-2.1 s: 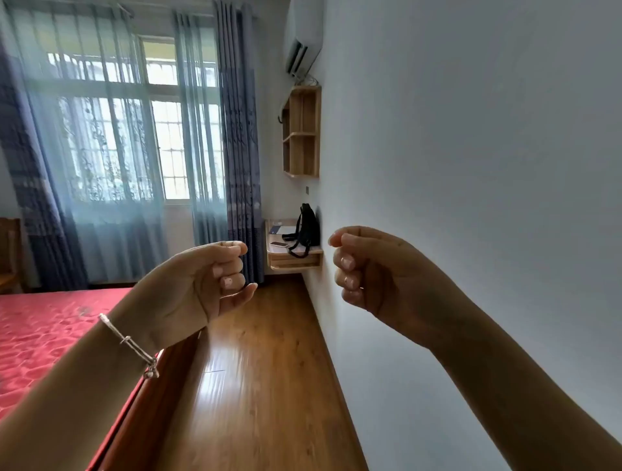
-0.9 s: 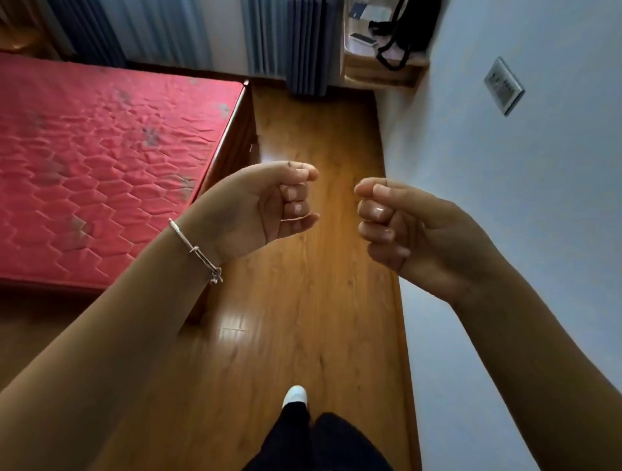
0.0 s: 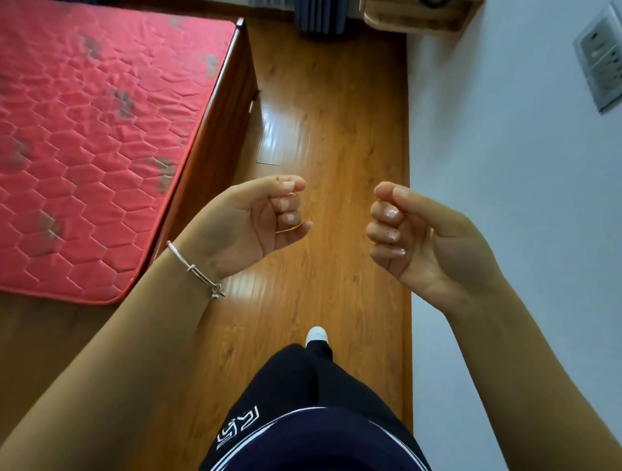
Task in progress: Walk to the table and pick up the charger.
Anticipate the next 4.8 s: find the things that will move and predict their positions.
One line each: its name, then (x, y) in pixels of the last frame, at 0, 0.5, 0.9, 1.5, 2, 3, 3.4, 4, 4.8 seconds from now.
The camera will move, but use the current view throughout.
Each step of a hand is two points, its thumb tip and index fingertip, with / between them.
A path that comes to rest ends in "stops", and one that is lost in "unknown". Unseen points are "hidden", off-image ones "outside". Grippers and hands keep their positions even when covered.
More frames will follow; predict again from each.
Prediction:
left hand: (295, 187)/(301, 186) (293, 98)/(299, 95) (259, 21)/(263, 19) outside outside outside outside outside outside
right hand: (388, 190)/(377, 193) (354, 93)/(341, 92) (330, 4)/outside outside outside outside outside outside outside

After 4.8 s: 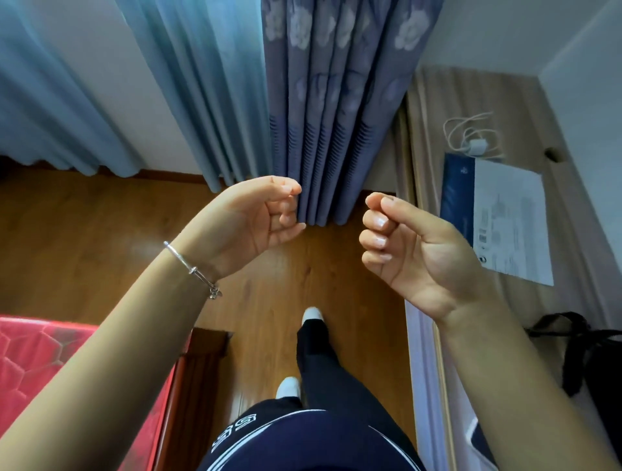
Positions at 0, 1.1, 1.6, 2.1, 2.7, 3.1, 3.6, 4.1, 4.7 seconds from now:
white charger with cable: (473, 140) (473, 140) (473, 140) (473, 140) (473, 140) (472, 143) (475, 140) (465, 156) (463, 153)
left hand: (293, 192)/(299, 192) (459, 14)/(464, 10) (515, 70)/(521, 62) (499, 98)/(506, 97) (494, 123)/(484, 130) (490, 137)/(475, 141) (501, 134)/(479, 145) (466, 154)/(476, 139) (474, 146)/(483, 145)
right hand: (382, 202)/(369, 204) (508, 17)/(504, 7) (570, 74)/(564, 64) (538, 133)/(540, 120) (515, 160)/(495, 162) (506, 154)/(491, 152) (515, 163)/(492, 150) (517, 169)/(483, 157) (518, 169)/(482, 160)

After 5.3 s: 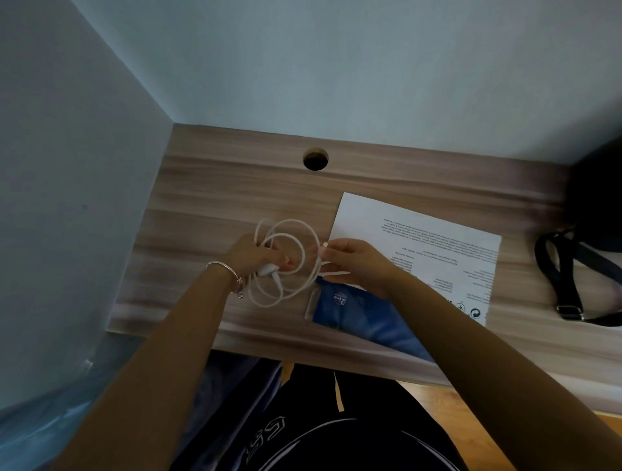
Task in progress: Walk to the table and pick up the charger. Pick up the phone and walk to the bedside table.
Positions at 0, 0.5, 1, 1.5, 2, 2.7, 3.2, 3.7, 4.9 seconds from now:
white charger with cable: (279, 265) (283, 272) (286, 282) (291, 277) (385, 276) (586, 339) outside outside outside
left hand: (285, 263)/(282, 260) (301, 260)/(281, 277) (310, 293)/(310, 282) (315, 285)/(318, 273) (407, 283)/(410, 274) (596, 337)/(610, 334) outside outside outside
right hand: (317, 251)/(314, 253) (308, 265)/(316, 269) (313, 267)/(319, 271) (329, 250)/(323, 256) (475, 283)/(444, 276) outside outside outside outside

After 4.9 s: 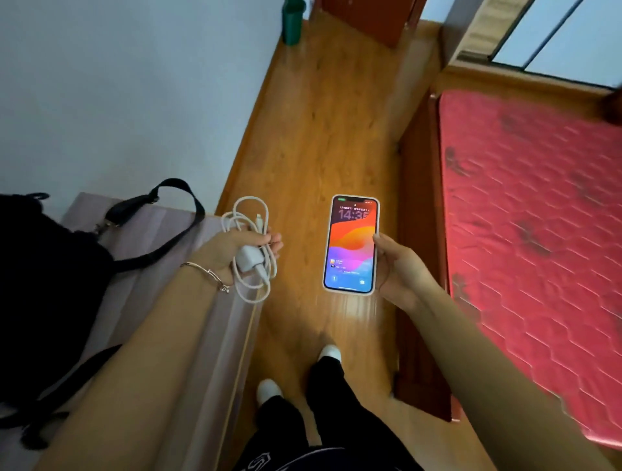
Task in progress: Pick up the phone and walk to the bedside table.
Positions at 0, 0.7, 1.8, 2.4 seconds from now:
white charger with cable: (250, 253) (330, 175) (370, 46) (373, 8)
smartphone in white case: (351, 245) (413, 179) (421, 56) (420, 18)
left hand: (271, 238)/(276, 235) (349, 166)/(353, 160) (382, 41)/(386, 37) (383, 5)/outside
right hand: (371, 236)/(353, 236) (432, 171)/(412, 174) (435, 51)/(424, 48) (432, 11)/(421, 14)

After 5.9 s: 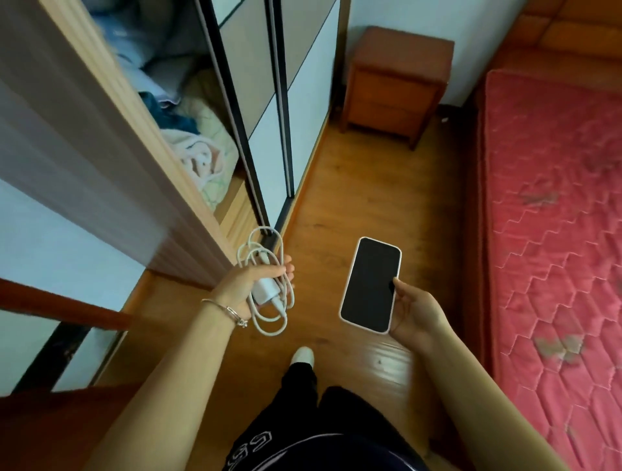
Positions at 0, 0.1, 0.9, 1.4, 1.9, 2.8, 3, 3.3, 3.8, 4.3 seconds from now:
white charger with cable: (266, 284) (271, 260) (348, 145) (354, 110) (355, 61) (395, 14) (397, 6) outside outside outside
smartphone in white case: hidden (366, 270) (421, 170) (421, 127) (420, 72) (447, 21) (445, 15) (442, 1) outside outside
left hand: (282, 260)/(284, 255) (291, 250)/(291, 244) (362, 141)/(365, 136) (367, 106)/(366, 103) (366, 58)/(367, 52) (403, 10)/(404, 7) (404, 2)/outside outside outside outside

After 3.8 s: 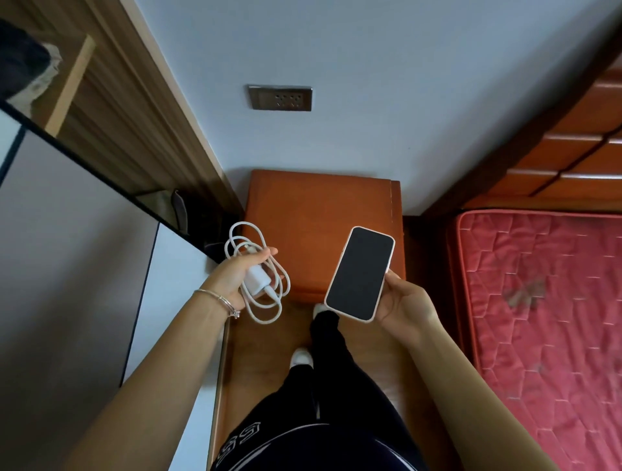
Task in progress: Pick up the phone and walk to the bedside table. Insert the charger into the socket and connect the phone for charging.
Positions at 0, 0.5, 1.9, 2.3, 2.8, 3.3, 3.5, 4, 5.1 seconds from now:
white charger with cable: (258, 275) (272, 213) (300, 233) (300, 230) (305, 228) (310, 227) (310, 225) (310, 227) (300, 213)
smartphone in white case: (360, 274) (351, 210) (343, 233) (343, 234) (339, 222) stops
left hand: (270, 251)/(277, 252) (284, 194)/(286, 198) (308, 230)/(307, 226) (305, 227)/(303, 224) (305, 220)/(307, 222) (311, 223)/(313, 221) (306, 221)/(306, 219) (280, 220)/(283, 221) (272, 232)/(266, 230)
right hand: (381, 274)/(365, 261) (364, 208)/(352, 205) (353, 235)/(352, 233) (358, 239)/(355, 234) (332, 227)/(330, 224) (323, 234)/(320, 233) (326, 229)/(320, 230) (343, 222)/(349, 232) (334, 182)/(330, 189)

